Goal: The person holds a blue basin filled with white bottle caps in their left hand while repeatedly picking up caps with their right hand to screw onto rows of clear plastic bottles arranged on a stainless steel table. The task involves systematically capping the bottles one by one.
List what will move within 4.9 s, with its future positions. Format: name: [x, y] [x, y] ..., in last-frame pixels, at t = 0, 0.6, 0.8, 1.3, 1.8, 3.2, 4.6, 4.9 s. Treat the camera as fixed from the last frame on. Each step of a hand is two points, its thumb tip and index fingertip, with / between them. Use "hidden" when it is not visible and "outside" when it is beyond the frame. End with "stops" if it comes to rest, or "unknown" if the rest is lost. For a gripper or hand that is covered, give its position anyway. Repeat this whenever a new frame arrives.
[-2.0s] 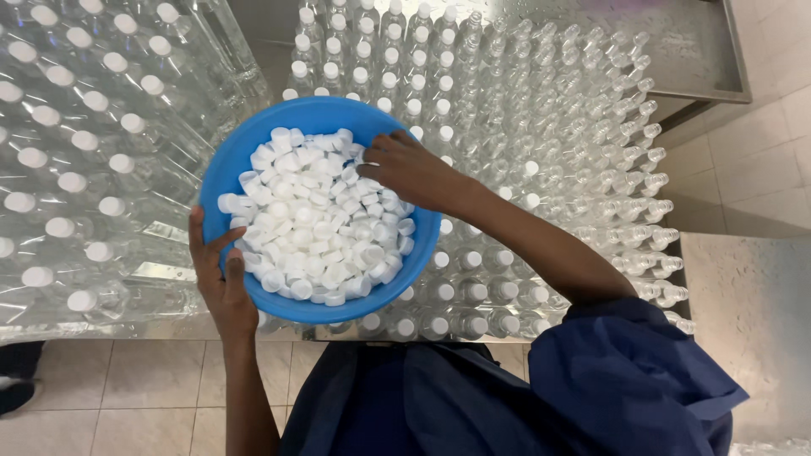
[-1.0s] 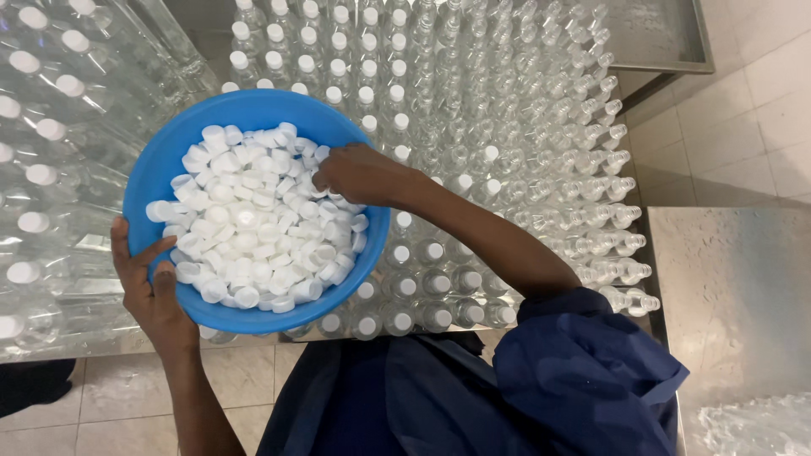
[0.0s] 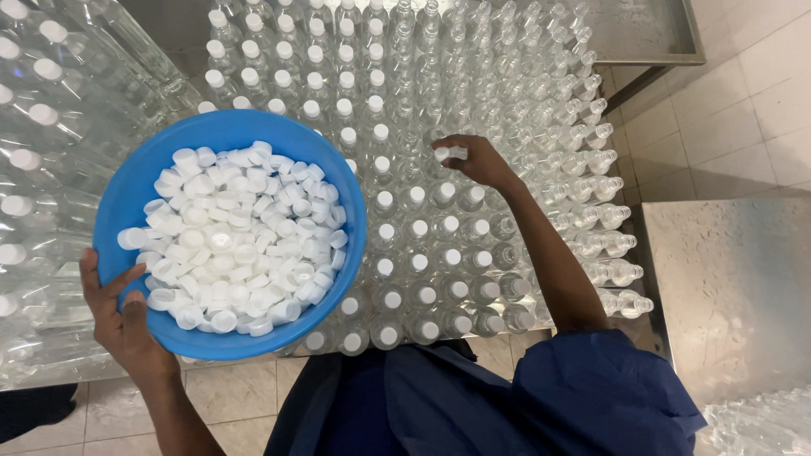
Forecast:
right hand: [444, 163]/[432, 145] [439, 159]/[434, 158] [439, 162]/[431, 160] [442, 159]/[433, 157] [328, 172]/[321, 159] [406, 166]/[398, 157] [361, 140]/[363, 133] [299, 222]/[282, 206]

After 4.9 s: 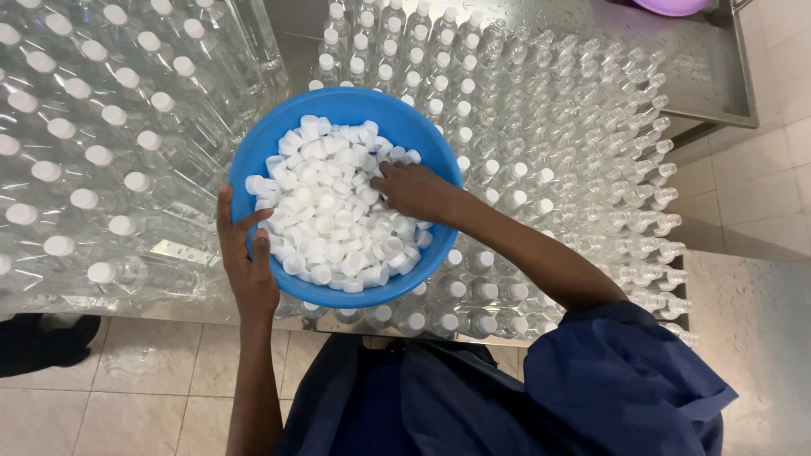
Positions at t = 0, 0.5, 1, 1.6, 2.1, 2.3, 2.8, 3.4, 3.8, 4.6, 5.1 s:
white bottle cap: hidden [470, 151] [544, 143] stops
white bottle cap: hidden hidden hidden hidden hidden hidden hidden [471, 144] [518, 136] [517, 143] [514, 146]
left hand: [258, 231]/[271, 208] [256, 232]/[270, 209] [252, 234]/[262, 213] [249, 233]/[257, 220] [247, 231]/[257, 218] [251, 230]/[261, 212] [250, 227]/[262, 205] [251, 229]/[261, 213] stops
right hand: [387, 202]/[374, 185] [473, 144]/[453, 141] [535, 146]/[535, 138] [538, 148]/[531, 146] [538, 147]/[532, 145] [537, 147]/[534, 138] [334, 220]/[310, 201] [474, 156]/[464, 121] [514, 144]/[514, 132] [513, 142]/[512, 139] [514, 147]/[504, 143]

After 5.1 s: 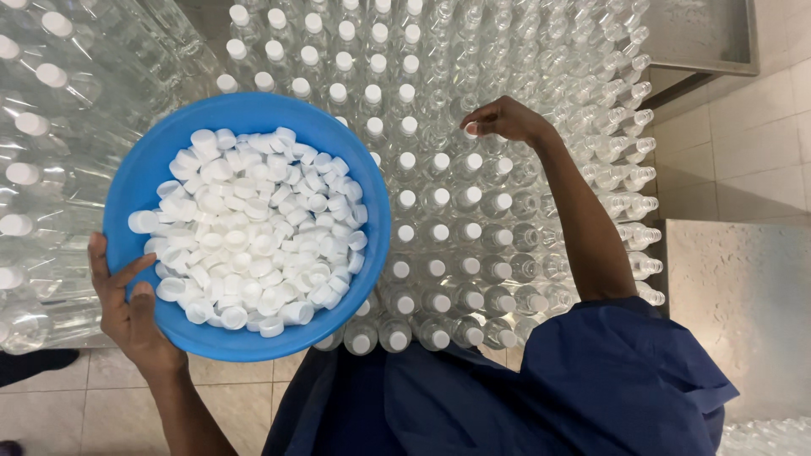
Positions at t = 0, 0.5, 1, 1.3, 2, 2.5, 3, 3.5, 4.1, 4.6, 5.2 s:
white bottle cap: hidden hidden hidden hidden hidden hidden hidden hidden hidden [272, 186] [501, 99]
left hand: [141, 283]/[152, 264] [140, 283]/[154, 258] [132, 285]/[148, 256] [132, 283]/[148, 254] [137, 287]/[148, 263] [135, 286]/[147, 264] [137, 288]/[146, 267] [135, 287]/[149, 263] [125, 286]/[144, 256] [131, 290]/[145, 259] [138, 284]/[148, 261]
right hand: [471, 130]/[461, 125] [471, 128]/[466, 119] [244, 185]/[247, 166] [258, 183]/[245, 159] [440, 123]/[432, 113] [432, 128]/[429, 121] [431, 135]/[428, 127] [436, 131]/[431, 125] [237, 202]/[208, 195] [300, 181]/[281, 164] [494, 107]/[493, 92]

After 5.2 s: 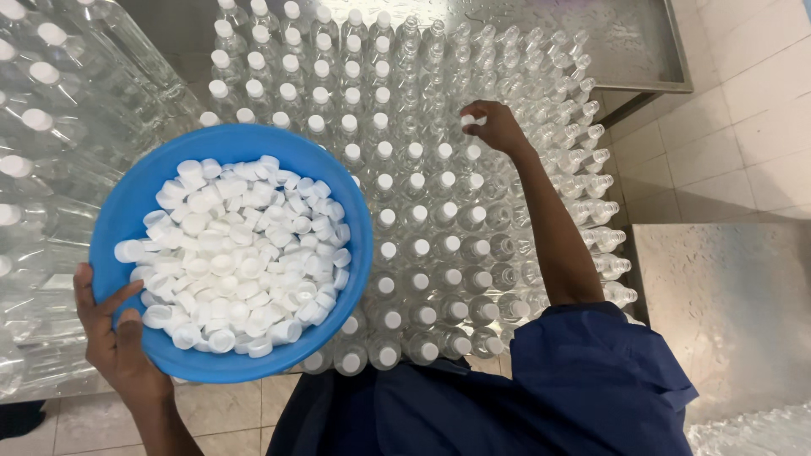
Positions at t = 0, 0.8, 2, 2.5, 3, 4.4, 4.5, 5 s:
white bottle cap: hidden hidden hidden [438, 106] [435, 119] [435, 125] stops
right hand: [463, 129]/[460, 116] [464, 124]/[455, 120] [249, 195]/[222, 171] [433, 113]/[432, 100] [429, 117]/[430, 120] [413, 91]/[434, 94] [347, 108]/[353, 103] [205, 177]/[182, 175]

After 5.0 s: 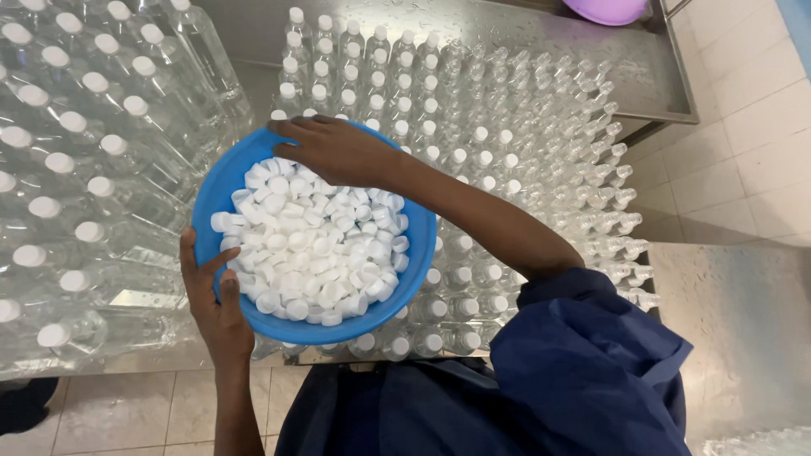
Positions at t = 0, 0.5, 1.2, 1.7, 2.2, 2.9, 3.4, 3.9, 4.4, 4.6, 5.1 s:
left hand: [224, 269]/[235, 244] [227, 276]/[237, 251] [224, 275]/[231, 256] [227, 270]/[236, 251] [225, 270]/[239, 244] [221, 267]/[232, 244] [222, 276]/[231, 254] [224, 275]/[229, 258] [222, 279]/[228, 263] [224, 277]/[229, 260] [227, 273]/[236, 249]
right hand: [298, 157]/[282, 153] [452, 133]/[455, 121] [448, 129]/[445, 131] [448, 129]/[445, 129] [443, 103]/[453, 96] [300, 190]/[282, 174] [505, 104]/[512, 108] [497, 110]/[498, 111] [502, 114]/[495, 112] [506, 119]/[495, 115] [487, 100]/[503, 97]

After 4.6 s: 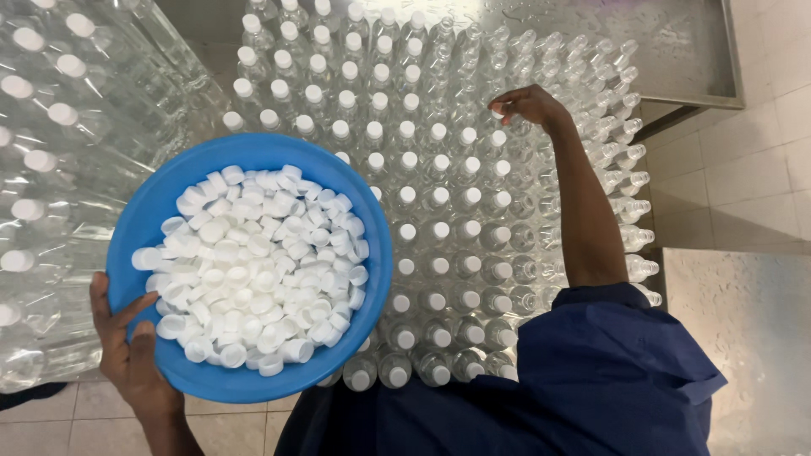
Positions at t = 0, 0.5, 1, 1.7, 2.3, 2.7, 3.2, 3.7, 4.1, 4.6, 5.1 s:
white bottle cap: [498, 110] [489, 118] [476, 129] [476, 129] [476, 129] [476, 129] [476, 129] [476, 129] [476, 129] hidden hidden
white bottle cap: hidden hidden hidden [485, 100] [470, 106] [466, 110] [469, 106] [442, 128] [442, 128] hidden hidden
white bottle cap: hidden hidden hidden hidden hidden hidden hidden hidden hidden [445, 85] [439, 101]
right hand: [503, 113]/[491, 108] [479, 93]/[499, 88] [267, 205]/[232, 213] [477, 116]/[477, 85] [464, 107]/[463, 100] [466, 109]/[459, 109] [461, 107]/[470, 104] [284, 208]/[277, 194] [231, 245]/[212, 225] [440, 89]/[443, 78] [438, 103]/[432, 98]

